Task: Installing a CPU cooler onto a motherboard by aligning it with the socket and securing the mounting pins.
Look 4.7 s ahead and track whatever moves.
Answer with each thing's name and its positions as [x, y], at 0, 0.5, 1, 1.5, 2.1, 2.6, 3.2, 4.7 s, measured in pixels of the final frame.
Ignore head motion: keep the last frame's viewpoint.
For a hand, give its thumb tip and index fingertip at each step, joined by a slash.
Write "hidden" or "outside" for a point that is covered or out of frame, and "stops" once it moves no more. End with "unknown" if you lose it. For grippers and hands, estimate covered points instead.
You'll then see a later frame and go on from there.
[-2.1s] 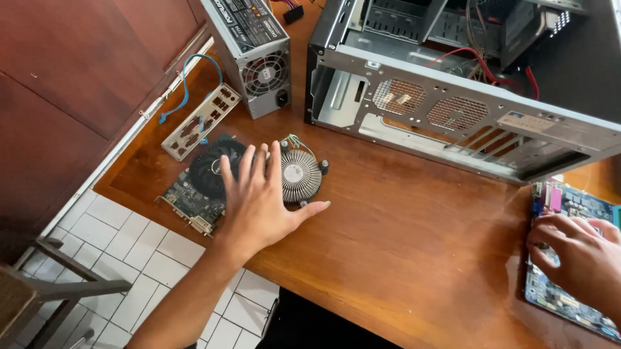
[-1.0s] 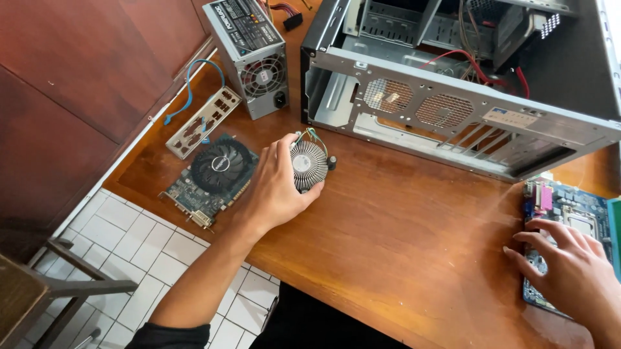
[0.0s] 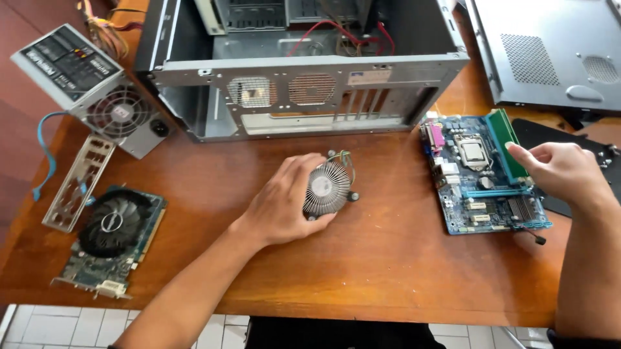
round CPU cooler with black fan: [323, 187] [328, 193] [329, 185] [363, 188] [373, 224] [395, 194] [373, 188] [356, 190]
left hand: [333, 217]/[323, 159] [335, 223]/[331, 167] [316, 205]/[311, 157] [334, 181]/[374, 169] [353, 182]/[373, 188] [366, 235]/[352, 158] [387, 231]/[353, 157] [349, 222]/[338, 154]
right hand: [509, 146]/[525, 166] [494, 145]/[522, 158] [495, 143]/[525, 156] [396, 245]/[421, 162] [371, 227]/[385, 190] [378, 225]/[416, 163] [402, 199]/[391, 175] [501, 149]/[524, 153]

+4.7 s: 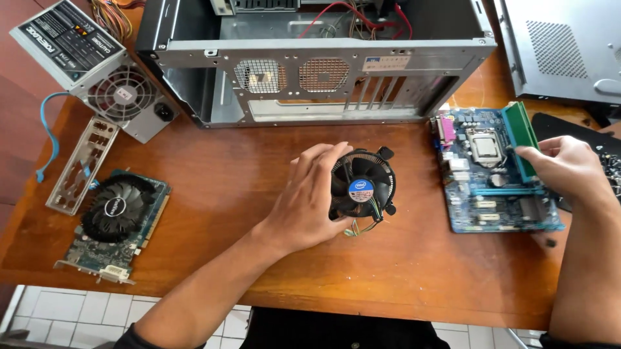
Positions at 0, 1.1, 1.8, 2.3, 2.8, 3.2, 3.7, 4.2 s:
round CPU cooler with black fan: [361, 185] [359, 179] [408, 231] [417, 229] [419, 227] [419, 220] [416, 213] [405, 226]
blue motherboard: [495, 172] [554, 172] [451, 178] [436, 188] [440, 189] [440, 188] [438, 180] [429, 174]
left hand: [353, 217]/[344, 147] [366, 221]/[329, 146] [377, 223]/[379, 227] [386, 230]/[392, 231] [388, 232]/[397, 229] [390, 224]/[399, 222] [389, 210]/[400, 210] [385, 216]/[385, 223]
right hand: [517, 146]/[540, 151] outside/[602, 167] [460, 228]/[497, 212] [446, 251]/[486, 222] [448, 263]/[484, 214] [448, 262]/[485, 215] [431, 237]/[468, 201] [467, 214]/[467, 189]

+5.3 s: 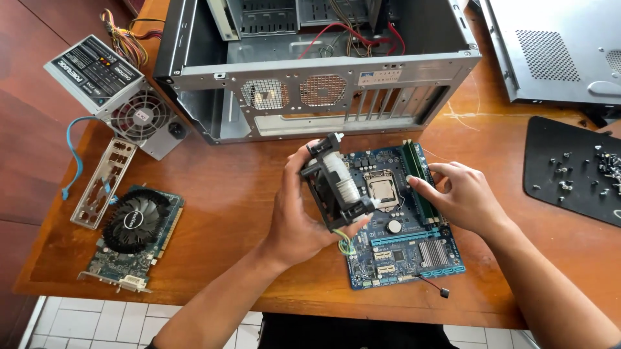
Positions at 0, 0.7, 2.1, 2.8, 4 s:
round CPU cooler with black fan: [336, 184] [359, 197] [400, 234] [360, 215] [406, 278]
left hand: [363, 221]/[312, 148] [378, 229]/[348, 158] [400, 243]/[397, 200] [370, 254]/[365, 192] [412, 292]/[419, 288]
right hand: [411, 182]/[422, 180] [397, 226]/[406, 201] [427, 227]/[417, 209] [407, 235]/[403, 197] [440, 222]/[411, 210]

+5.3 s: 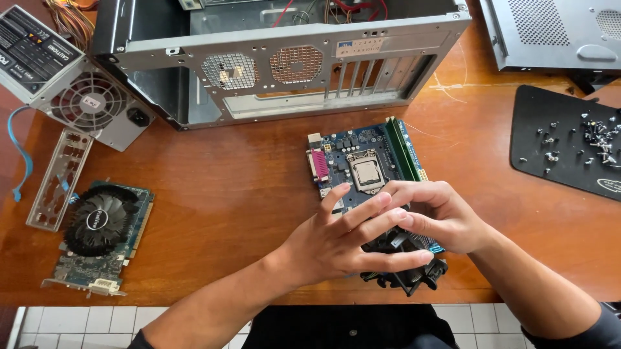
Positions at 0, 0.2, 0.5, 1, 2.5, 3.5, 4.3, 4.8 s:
round CPU cooler with black fan: [403, 254] [403, 252] [397, 249] [337, 201] [387, 158] [374, 192] [356, 177] [356, 175]
left hand: [400, 232]/[427, 257] [398, 228]/[426, 255] [404, 244]/[419, 252] [366, 250]/[319, 150] [369, 251]/[357, 176] [375, 257]/[359, 169] [371, 227]/[332, 151] [370, 225]/[331, 150]
right hand: [402, 218]/[382, 219] [399, 224]/[380, 222] [412, 205]/[375, 179] [421, 185]/[385, 166] [397, 166]/[408, 174] [410, 203]/[400, 187] [387, 211]/[395, 199] [384, 211]/[397, 200]

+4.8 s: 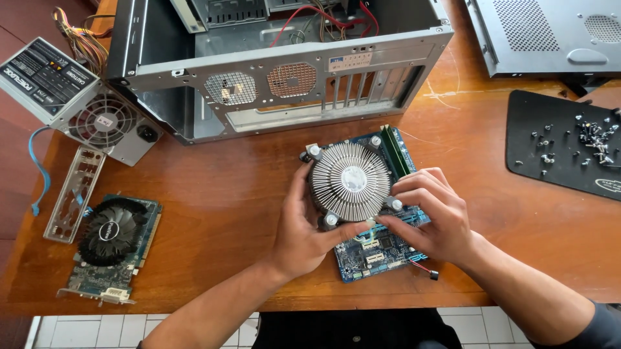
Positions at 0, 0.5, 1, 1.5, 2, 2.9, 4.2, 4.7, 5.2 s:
round CPU cooler with black fan: [351, 181] [352, 183] [351, 182] [353, 188] [353, 192] [361, 200] [335, 186] [347, 181] [348, 176]
left hand: [365, 229]/[327, 158] [366, 231]/[329, 160] [365, 229]/[325, 158] [368, 231]/[322, 157] [362, 231]/[318, 167] [351, 222]/[339, 204] [351, 222]/[307, 162] [349, 213]/[321, 169] [348, 204]/[340, 180]
right hand: [380, 216]/[392, 205] [383, 220]/[389, 208] [382, 216]/[387, 206] [381, 216]/[390, 193] [382, 215]/[388, 174] [376, 258]/[402, 225] [356, 226]/[361, 133] [361, 250]/[362, 134] [358, 216]/[365, 135]

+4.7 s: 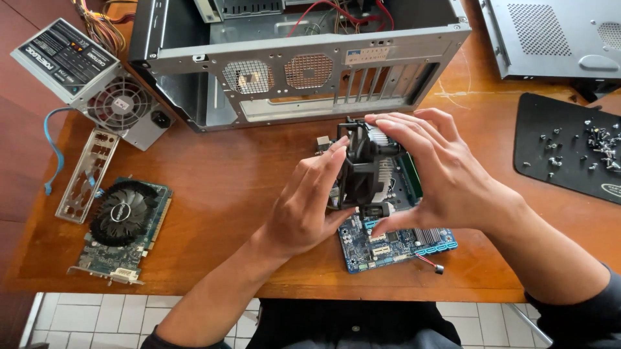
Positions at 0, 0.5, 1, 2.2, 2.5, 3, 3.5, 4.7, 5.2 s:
round CPU cooler with black fan: [364, 170] [364, 165] [369, 168] [383, 166] [379, 169] stops
left hand: [363, 202]/[340, 156] [363, 193]/[358, 167] [361, 193]/[378, 198] [349, 204]/[351, 190] [344, 195]/[344, 196] [346, 180]/[344, 174] [346, 184]/[345, 175] [342, 172]/[317, 175] [350, 175]/[317, 170]
right hand: [375, 238]/[382, 123] [371, 206]/[384, 125] [378, 206]/[378, 127] [395, 205]/[374, 134] [394, 206]/[372, 140] [387, 207]/[369, 138] [389, 208]/[368, 137] [413, 167]/[424, 164] [406, 164]/[425, 160]

